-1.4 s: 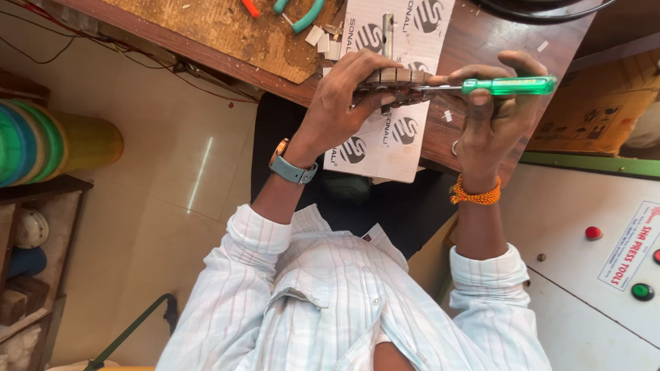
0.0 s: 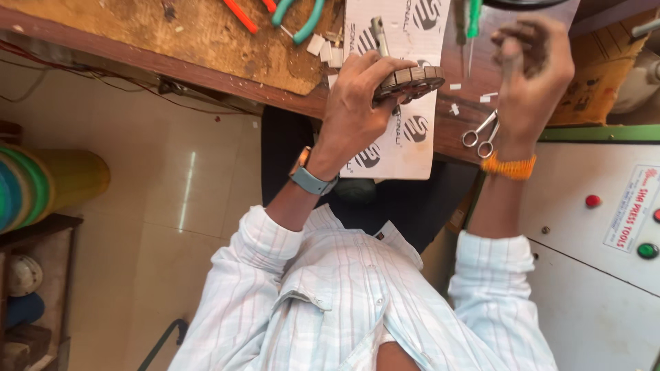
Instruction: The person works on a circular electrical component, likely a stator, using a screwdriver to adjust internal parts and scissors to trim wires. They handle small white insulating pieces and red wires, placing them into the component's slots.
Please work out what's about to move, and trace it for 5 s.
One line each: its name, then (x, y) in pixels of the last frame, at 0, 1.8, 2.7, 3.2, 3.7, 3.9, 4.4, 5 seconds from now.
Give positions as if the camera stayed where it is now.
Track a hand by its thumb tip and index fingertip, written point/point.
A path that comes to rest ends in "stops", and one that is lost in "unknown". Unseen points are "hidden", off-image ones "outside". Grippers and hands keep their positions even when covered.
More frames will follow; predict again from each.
steel scissors: (491, 121) (491, 121) (426, 143) (467, 163) (511, 184) (529, 192) (447, 197) (413, 196)
small white insulating piece: hidden hidden hidden hidden hidden (268, 118) (410, 161) (396, 162)
right hand: (500, 36)/(507, 24) (497, 152)/(492, 139) (470, 154)/(476, 140) unknown

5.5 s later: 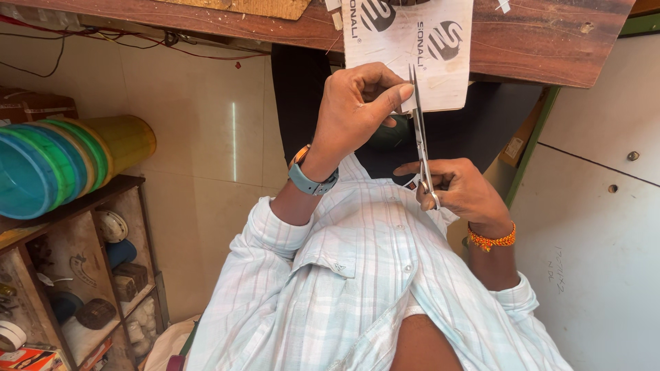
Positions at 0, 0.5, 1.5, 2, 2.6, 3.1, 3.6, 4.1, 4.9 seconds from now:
steel scissors: (421, 142) (499, 138) (527, 116) (526, 115) (522, 116) (423, 145) (420, 136) (416, 139) (520, 126)
small white insulating piece: (408, 98) (418, 112) (436, 141) (445, 143) (431, 91) (415, 92) (408, 92) (403, 92) (446, 117)
left hand: (408, 89)/(407, 91) (397, 77)/(410, 66) (428, 146)/(439, 134) (434, 148)/(451, 138) (420, 97)/(428, 82) (413, 85)/(415, 79) (405, 83)/(407, 81) (403, 81)/(402, 87) (440, 124)/(442, 108)
right hand: (414, 204)/(402, 175) (438, 182)/(437, 155) (441, 146)/(446, 129) (439, 133)/(455, 115) (445, 162)/(446, 130) (413, 222)/(391, 174) (407, 209)/(396, 168) (410, 203)/(397, 177) (437, 120)/(460, 113)

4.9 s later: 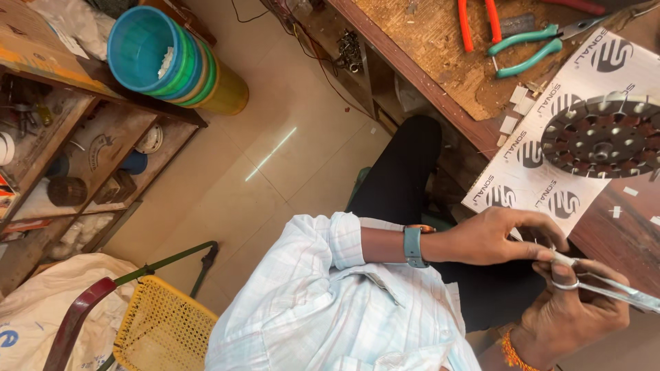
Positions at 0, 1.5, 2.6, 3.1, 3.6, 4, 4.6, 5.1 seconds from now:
steel scissors: (629, 296) (487, 271) (489, 273) (630, 293) (646, 288) outside stops
small white insulating piece: (559, 257) (519, 219) (525, 224) (485, 170) (505, 206) (519, 234) (543, 241) (551, 251)
left hand: (548, 258)/(553, 249) (519, 213)/(520, 214) (525, 216)/(524, 219) (492, 170)/(498, 170) (511, 214)/(515, 206) (513, 237)/(516, 233) (540, 239)/(542, 240) (533, 255)/(542, 242)
right hand: (556, 253)/(574, 260) (470, 315)/(468, 293) (468, 314)/(469, 296) (591, 313)/(625, 296) (611, 248)/(639, 239) (524, 242)/(529, 240) (541, 250)/(544, 251) (551, 251)/(543, 250)

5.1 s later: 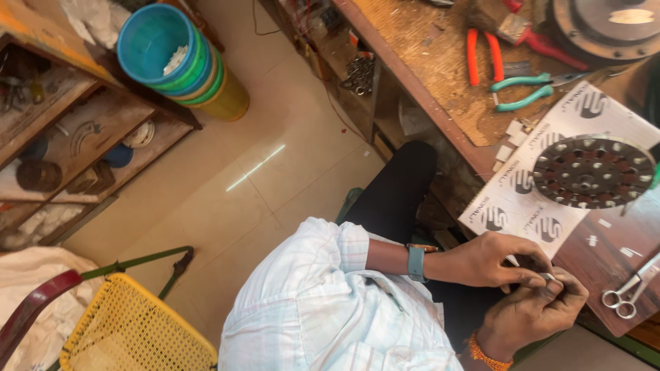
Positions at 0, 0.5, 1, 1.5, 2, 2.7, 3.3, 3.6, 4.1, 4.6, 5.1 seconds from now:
round slotted metal stator with shaft: (593, 172) (593, 172) (593, 172) (593, 172) (593, 172) (593, 172) (593, 172) (593, 172) (596, 213) (602, 214) (592, 209)
small white insulating piece: (550, 277) (550, 296) (535, 287) (540, 290) (536, 287) (507, 280) (520, 286) (559, 330) (573, 322) (624, 225) (617, 221)
left hand: (533, 280)/(542, 268) (544, 298)/(555, 291) (528, 286)/(528, 279) (539, 288)/(534, 288) (537, 293)/(534, 285) (500, 288)/(513, 276) (509, 288)/(522, 277) (558, 210)/(575, 176) (586, 216)/(612, 192) (592, 224)/(656, 193) (598, 221)/(624, 205)
right hand: (549, 278)/(542, 276) (559, 295)/(565, 293) (526, 285)/(538, 288) (534, 292)/(548, 294) (538, 285)/(539, 281) (510, 280)/(507, 275) (519, 289)/(513, 285) (563, 339)/(558, 332) (577, 318)/(582, 321) (621, 231)/(636, 232) (626, 226)/(636, 224)

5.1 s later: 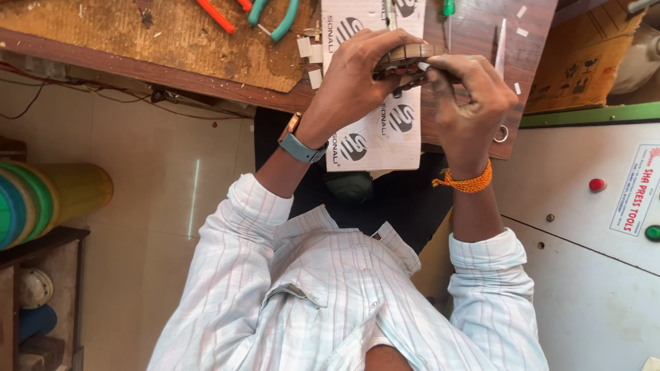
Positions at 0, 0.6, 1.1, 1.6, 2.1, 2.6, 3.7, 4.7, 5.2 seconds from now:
left hand: (411, 75)/(418, 45) (413, 73)/(422, 48) (413, 81)/(419, 48) (403, 76)/(415, 58) (408, 72)/(408, 55) (413, 66)/(393, 58) (409, 64)/(398, 59) (410, 54)/(399, 54) (406, 49)/(401, 49)
right hand: (432, 65)/(436, 57) (429, 74)/(436, 72) (424, 70)/(426, 65) (430, 65)/(433, 66) (427, 67)/(423, 67) (439, 65)/(421, 56) (421, 58)/(418, 60) (425, 59)/(424, 45) (432, 50)/(425, 38)

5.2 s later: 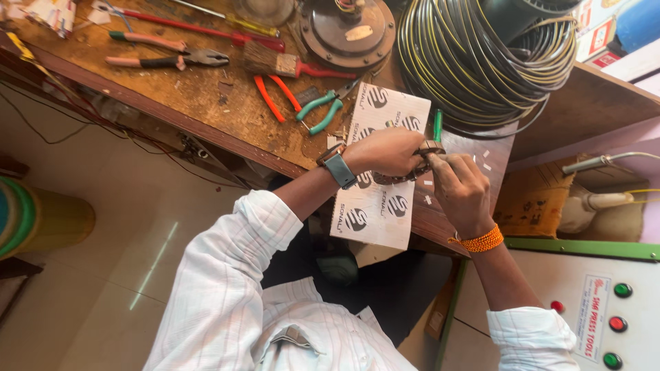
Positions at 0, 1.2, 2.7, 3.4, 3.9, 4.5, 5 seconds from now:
round slotted metal stator with shaft: (412, 163) (409, 180) (413, 197) (405, 192) (410, 189) stops
left hand: (417, 159)/(412, 159) (402, 185)/(407, 172) (412, 208)/(404, 185) (409, 209)/(401, 187) (409, 203)/(400, 183) (405, 201)/(402, 176) (401, 195)/(396, 178)
right hand: (436, 163)/(433, 154) (411, 191)/(426, 169) (410, 202)/(428, 181) (410, 202)/(422, 188) (411, 194)/(423, 186) (409, 198)/(424, 183) (410, 189)/(417, 184)

